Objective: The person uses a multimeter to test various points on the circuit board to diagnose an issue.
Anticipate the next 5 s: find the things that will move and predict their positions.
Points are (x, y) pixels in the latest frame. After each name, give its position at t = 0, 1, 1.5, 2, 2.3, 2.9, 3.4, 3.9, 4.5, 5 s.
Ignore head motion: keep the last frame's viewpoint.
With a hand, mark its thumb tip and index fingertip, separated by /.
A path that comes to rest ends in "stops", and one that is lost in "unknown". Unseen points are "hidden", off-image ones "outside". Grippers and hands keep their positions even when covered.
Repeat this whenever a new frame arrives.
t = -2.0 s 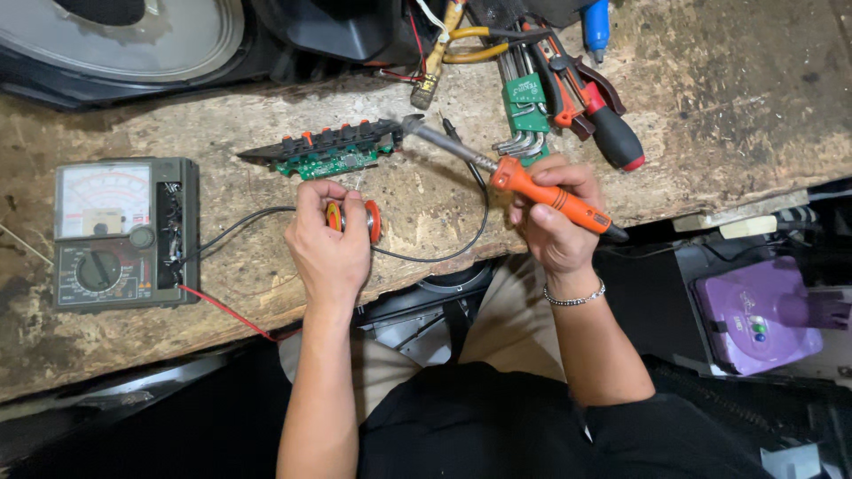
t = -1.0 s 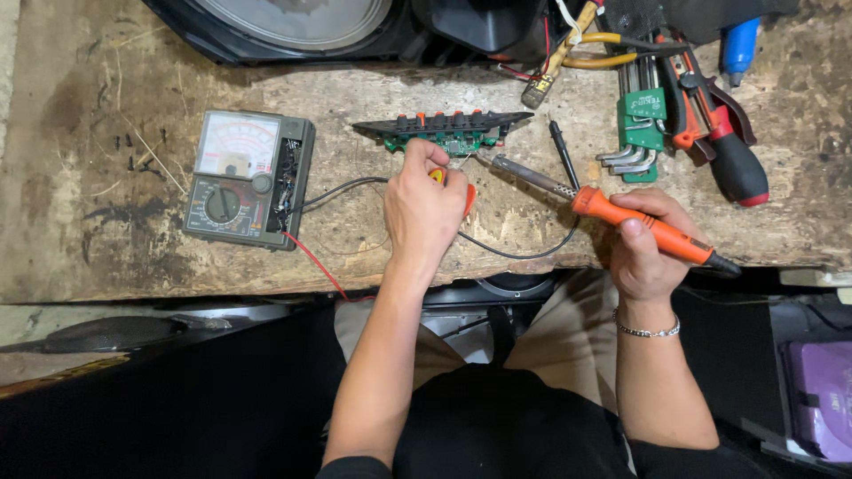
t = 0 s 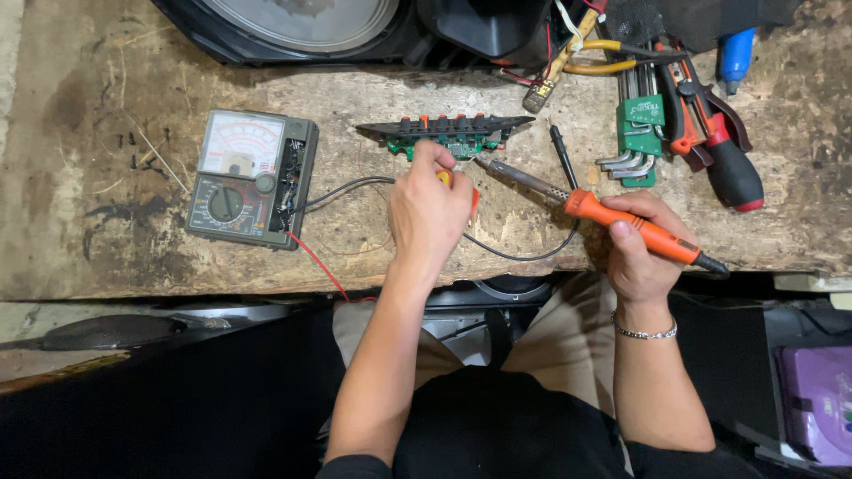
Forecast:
orange soldering iron: (587, 206) (643, 206) (624, 206) (598, 204) (593, 203) stops
orange solder wire spool: (461, 193) (489, 205) stops
left hand: (457, 177)/(449, 166) (452, 200)/(451, 192) (459, 165)/(456, 162) (459, 166)/(457, 161) (459, 169)/(458, 160) (450, 168)/(458, 159) stops
right hand: (623, 225)/(615, 205) (687, 237)/(679, 215) (666, 232)/(654, 209) (636, 225)/(626, 202) (629, 223)/(618, 201) (626, 223)/(616, 201) stops

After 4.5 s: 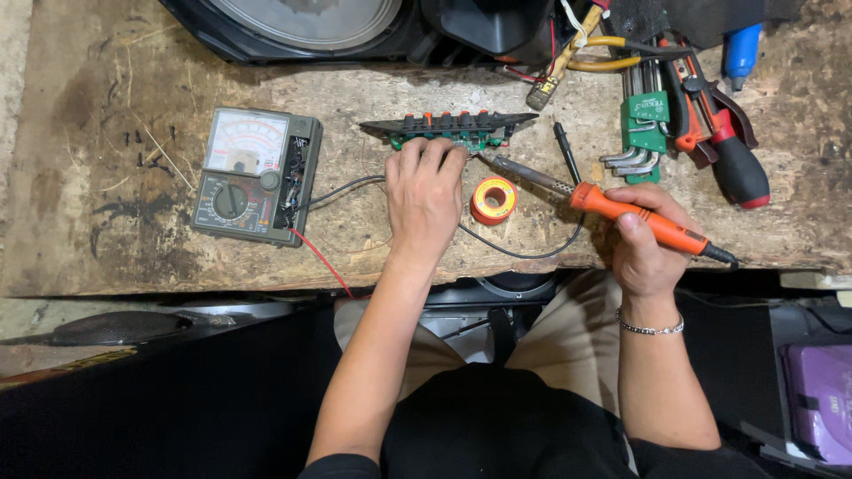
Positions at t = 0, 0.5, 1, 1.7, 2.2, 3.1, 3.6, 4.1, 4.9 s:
orange soldering iron: (592, 200) (594, 199) (593, 198) (594, 200) (595, 199) (606, 199) outside outside outside
green circuit board with black panel: (450, 132) (450, 131) (449, 130) (450, 131) (450, 128) (450, 129) (475, 125) (464, 130) (446, 130)
small wooden brush with red tip: (566, 55) (566, 55) (566, 55) (566, 55) (566, 55) (566, 55) (566, 55) (566, 55) (585, 32)
left hand: (456, 166)/(462, 155) (456, 165)/(462, 154) (456, 164)/(462, 155) (456, 163)/(462, 154) (457, 165)/(464, 155) (457, 164)/(463, 152) (480, 134)/(463, 99) (462, 131)/(444, 107) (439, 116)/(420, 122)
right hand: (627, 216)/(617, 197) (631, 215)/(617, 196) (627, 216)/(617, 197) (629, 216)/(617, 197) (628, 216)/(618, 196) (640, 219)/(626, 198) outside outside (541, 85)/(572, 64)

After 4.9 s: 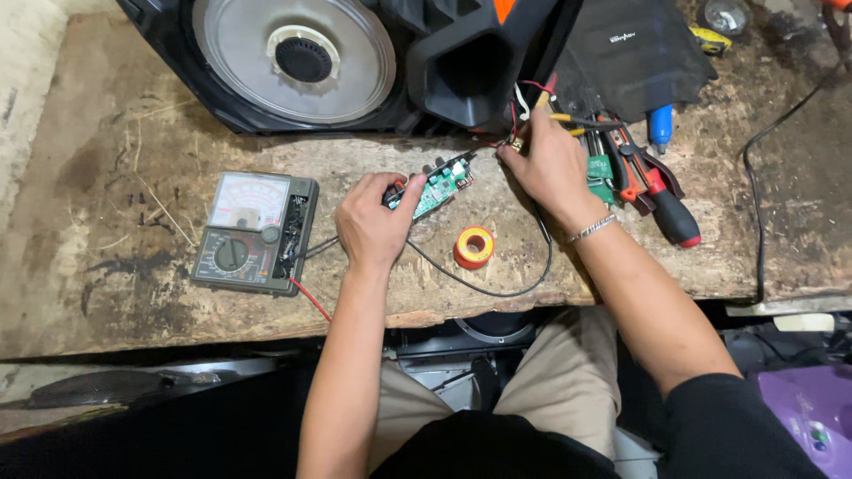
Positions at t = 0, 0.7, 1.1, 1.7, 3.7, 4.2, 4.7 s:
green circuit board with black panel: (426, 190) (425, 187) (426, 186) (423, 190) (421, 151) (415, 160) (416, 174)
small wooden brush with red tip: (535, 112) (592, 88) (560, 143) (505, 167) (545, 122) stops
right hand: (502, 153)/(526, 136) (592, 104)/(619, 55) (511, 166)/(515, 146) (480, 174)/(480, 164) unknown

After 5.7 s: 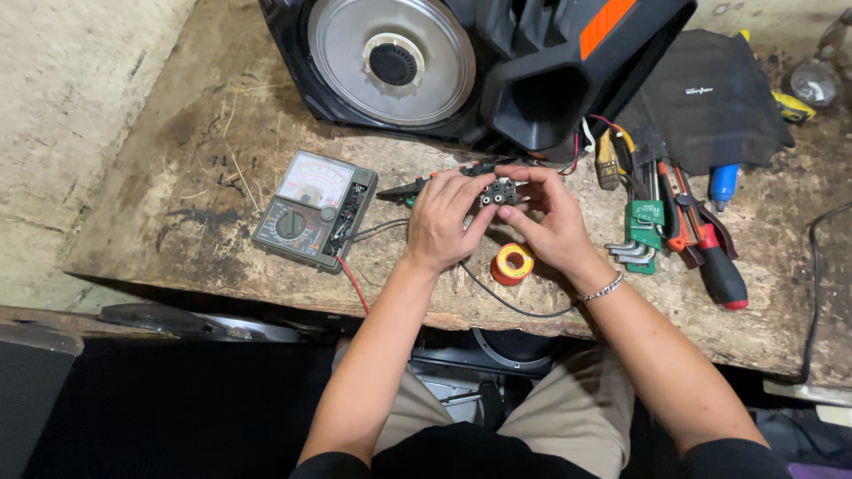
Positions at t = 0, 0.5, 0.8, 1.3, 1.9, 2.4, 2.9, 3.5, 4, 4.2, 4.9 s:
yellow-handled pliers: (627, 160) (627, 160) (627, 160) (627, 160) (627, 160) (628, 153) (592, 181) (524, 203) (515, 207) stops
small black RCA jack block: (499, 193) (500, 194) (497, 196) (490, 196) (497, 191) (465, 173) (463, 170) (464, 176) (469, 177) (466, 176) (473, 184)
left hand: (498, 207)/(495, 177) (501, 215)/(495, 174) (496, 210)/(486, 184) (496, 207)/(486, 183) (496, 203)/(494, 175) (455, 189)/(463, 156) (463, 186)/(454, 155) (468, 188)/(452, 168) (473, 189)/(457, 173) (471, 187)/(455, 171) (486, 193)/(477, 166)
right hand: (499, 207)/(514, 177) (518, 186)/(515, 203) (522, 190)/(516, 188) (508, 200)/(501, 192) (519, 193)/(513, 189) (619, 187)/(640, 168) (610, 169)/(599, 165) (514, 208)/(531, 212) (506, 213)/(517, 211) (506, 212)/(518, 209) (505, 217)/(529, 225)

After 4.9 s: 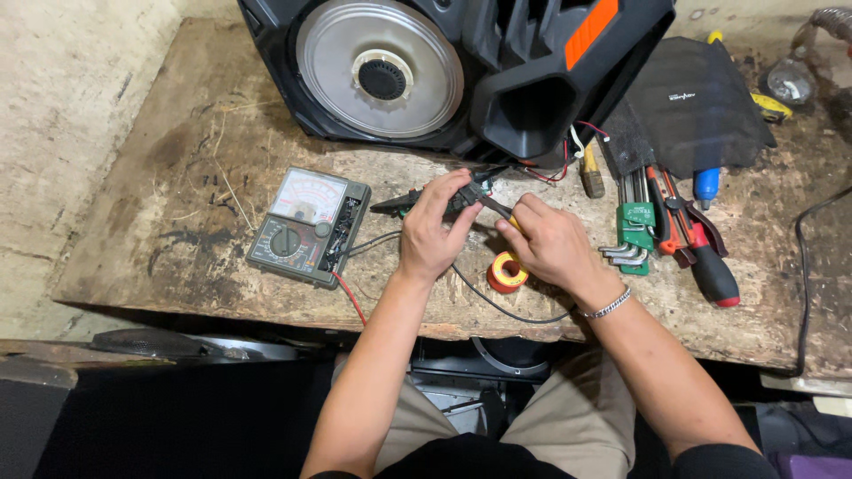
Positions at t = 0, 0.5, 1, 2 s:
left hand: (480, 203)/(470, 177) (468, 209)/(457, 167) (457, 192)/(458, 157) (475, 201)/(459, 186)
right hand: (500, 226)/(524, 232) (501, 222)/(524, 230) (504, 213)/(512, 201) (500, 212)/(511, 208)

